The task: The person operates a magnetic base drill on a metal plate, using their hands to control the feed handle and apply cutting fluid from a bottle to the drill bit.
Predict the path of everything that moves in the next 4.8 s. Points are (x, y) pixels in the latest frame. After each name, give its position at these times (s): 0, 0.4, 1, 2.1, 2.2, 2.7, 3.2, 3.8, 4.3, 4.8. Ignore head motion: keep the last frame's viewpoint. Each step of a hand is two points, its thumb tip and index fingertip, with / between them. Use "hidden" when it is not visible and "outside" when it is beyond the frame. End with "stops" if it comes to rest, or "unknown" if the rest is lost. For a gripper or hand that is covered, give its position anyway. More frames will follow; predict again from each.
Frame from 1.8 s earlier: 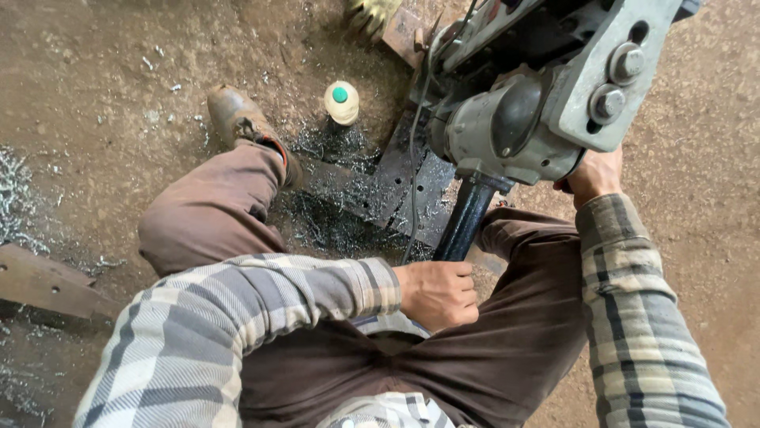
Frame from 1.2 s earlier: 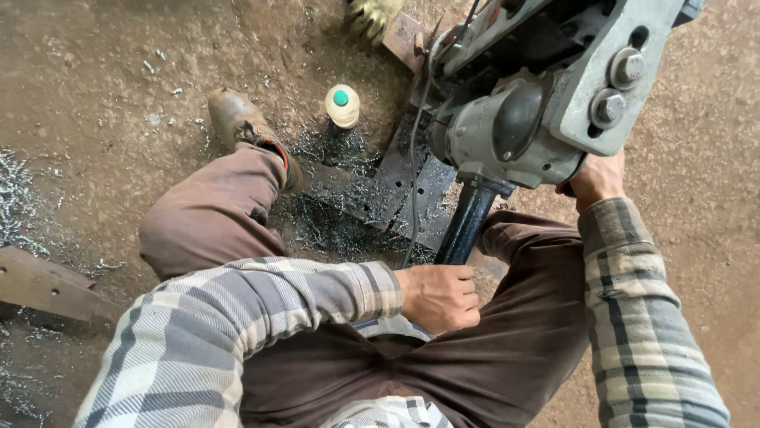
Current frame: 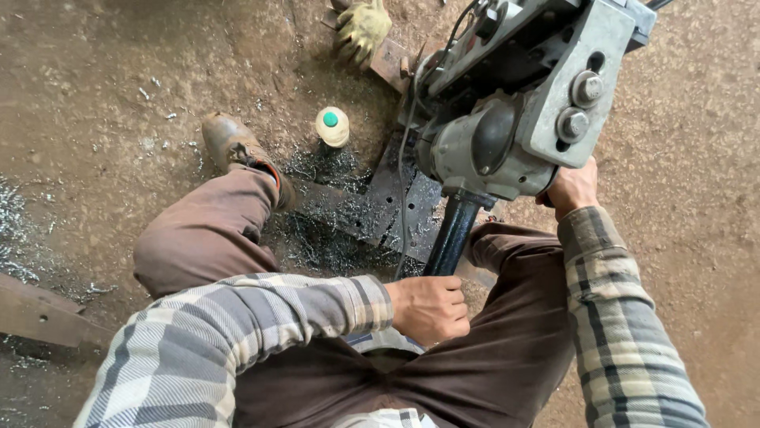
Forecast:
right hand: (545, 145)/(537, 155) (547, 153)/(538, 171) (549, 151)/(539, 170) (548, 162)/(538, 180) (546, 170)/(536, 182) stops

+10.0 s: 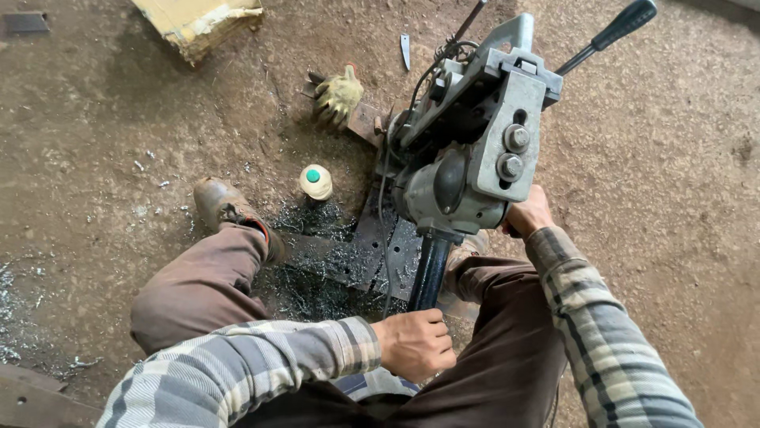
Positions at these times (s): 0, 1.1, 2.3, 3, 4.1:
right hand: (500, 196)/(502, 208) (524, 202)/(524, 195) (493, 213)/(496, 198) (495, 189)/(497, 176) (498, 175)/(495, 164)

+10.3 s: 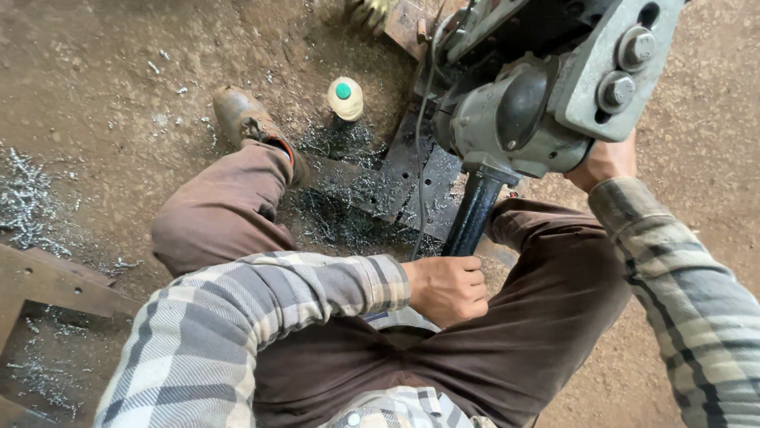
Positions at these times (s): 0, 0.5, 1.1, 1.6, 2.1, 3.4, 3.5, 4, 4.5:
plastic bottle with green cap: (346, 99) (346, 99) (346, 99) (354, 78) (353, 144) (354, 155) (354, 158) (360, 159) (362, 155)
left hand: (470, 310)/(462, 298) (474, 313)/(483, 294) (364, 145)/(310, 125) (366, 128)/(352, 99) (388, 175)/(370, 158) (377, 170)/(370, 168) (379, 166)/(370, 166) (385, 187)/(376, 171) (392, 187)/(380, 168)

